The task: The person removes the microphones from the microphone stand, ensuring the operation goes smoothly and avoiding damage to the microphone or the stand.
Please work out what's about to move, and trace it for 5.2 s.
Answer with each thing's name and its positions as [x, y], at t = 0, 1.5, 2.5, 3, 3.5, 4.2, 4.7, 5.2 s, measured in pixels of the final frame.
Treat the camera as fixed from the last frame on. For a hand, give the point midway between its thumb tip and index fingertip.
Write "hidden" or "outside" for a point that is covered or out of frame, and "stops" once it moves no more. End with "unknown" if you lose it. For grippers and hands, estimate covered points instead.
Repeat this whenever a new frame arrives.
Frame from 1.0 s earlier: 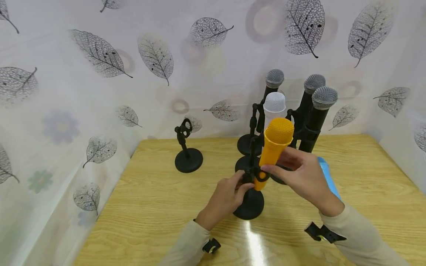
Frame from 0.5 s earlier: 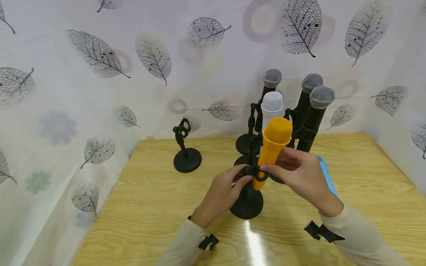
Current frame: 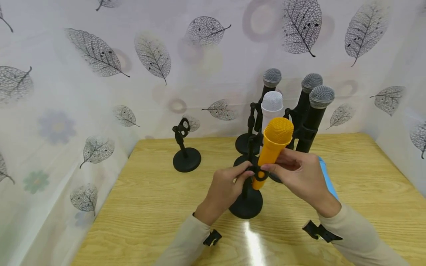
orange microphone: [271, 151] [274, 146] [277, 143] [280, 138] [286, 132] [314, 121] [320, 125] [333, 128]
left hand: [254, 172] [254, 172] [254, 172] [254, 172] [254, 172] [254, 172] [253, 174] [252, 184]
right hand: [266, 161] [268, 157] [270, 156] [272, 154] [277, 148] [301, 139] [310, 138] [328, 138]

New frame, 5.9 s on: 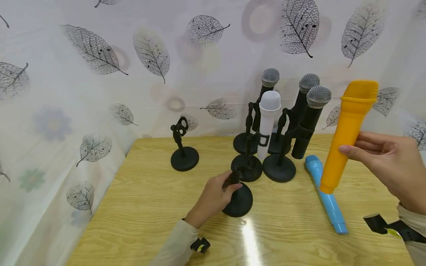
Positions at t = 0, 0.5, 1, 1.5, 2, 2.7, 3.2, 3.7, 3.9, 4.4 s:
orange microphone: [346, 137] [348, 144] [348, 155] [348, 163] [348, 174] [345, 185] [344, 190] [343, 192] stops
black microphone stand: [236, 188] [225, 185] [215, 182] [205, 180] [196, 178] [185, 176] [179, 173] [177, 170] stops
left hand: [241, 183] [229, 181] [218, 179] [208, 177] [198, 175] [185, 172] [179, 168] [177, 166] [175, 164] [175, 162]
right hand: [346, 138] [351, 142] [349, 152] [353, 159] [352, 168] [349, 178] [345, 182] stops

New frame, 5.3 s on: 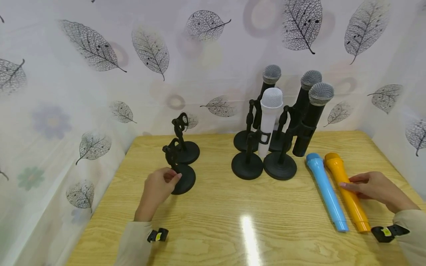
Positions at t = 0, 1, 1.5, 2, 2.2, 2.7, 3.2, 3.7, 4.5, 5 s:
white microphone: [268, 121] [268, 121] [268, 121] [268, 121] [268, 121] [268, 121] [267, 126] [265, 134] [262, 144] [261, 146]
black microphone stand: [249, 153] [249, 153] [249, 153] [249, 153] [249, 153] [249, 153] [247, 159] [245, 166] [242, 179] [241, 181]
left hand: [179, 176] [206, 175] [224, 163] [240, 146] [246, 141] [250, 138] [250, 144] [248, 152] [245, 164] [245, 166]
right hand: [348, 182] [345, 175] [317, 177] [294, 173] [285, 169] [275, 159] [271, 149] [266, 142] [257, 150] [256, 153]

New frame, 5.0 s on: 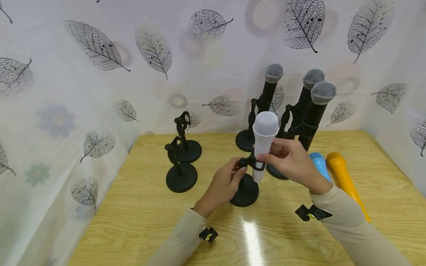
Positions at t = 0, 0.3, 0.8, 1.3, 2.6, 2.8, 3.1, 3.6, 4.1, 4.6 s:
white microphone: [263, 145] [262, 146] [263, 146] [263, 146] [264, 141] [264, 140] [265, 139] [266, 136] [269, 129] [280, 117]
right hand: [257, 151] [257, 152] [258, 154] [258, 154] [259, 150] [259, 149] [260, 147] [261, 144] [264, 138] [272, 125]

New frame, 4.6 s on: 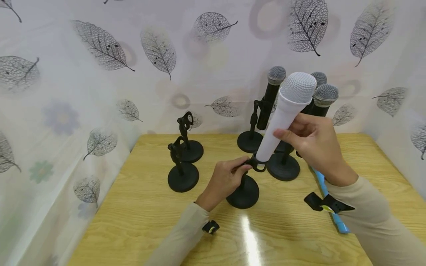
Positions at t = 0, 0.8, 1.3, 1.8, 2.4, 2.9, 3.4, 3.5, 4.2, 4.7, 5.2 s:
white microphone: [283, 118] [309, 107] [322, 114] [330, 123] [347, 132] [363, 140] [367, 152] [368, 154] [369, 174] [370, 185] [369, 190]
black microphone stand: [243, 182] [243, 181] [244, 180] [244, 179] [237, 169] [231, 162] [226, 153] [225, 152] [222, 143] [220, 140] [219, 138]
left hand: [252, 165] [252, 162] [250, 173] [248, 177] [241, 168] [234, 158] [229, 150] [229, 149] [224, 140] [223, 136] [221, 134]
right hand: [276, 126] [298, 112] [315, 116] [325, 122] [346, 127] [363, 134] [366, 144] [367, 147] [372, 163] [371, 174] [370, 180]

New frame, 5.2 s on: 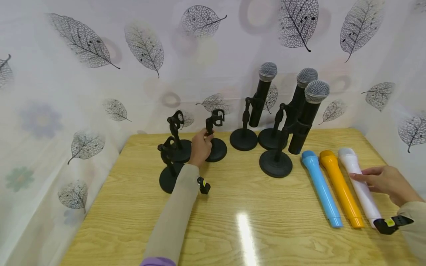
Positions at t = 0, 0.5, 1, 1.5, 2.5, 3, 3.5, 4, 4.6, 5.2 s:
black microphone with silver mesh head: [261, 94] [261, 94] [261, 94] [261, 94] [261, 94] [261, 94] [260, 96] [261, 101] [261, 108] [260, 119]
black microphone stand: [245, 123] [245, 123] [245, 123] [245, 123] [245, 123] [246, 123] [246, 125] [245, 130] [244, 138] [242, 149]
left hand: [213, 132] [213, 132] [212, 135] [220, 152] [242, 124] [248, 111] [248, 112] [249, 119] [247, 131] [246, 142]
right hand: [359, 174] [357, 176] [358, 175] [364, 166] [307, 166] [284, 176] [281, 177] [277, 176] [275, 173] [275, 168]

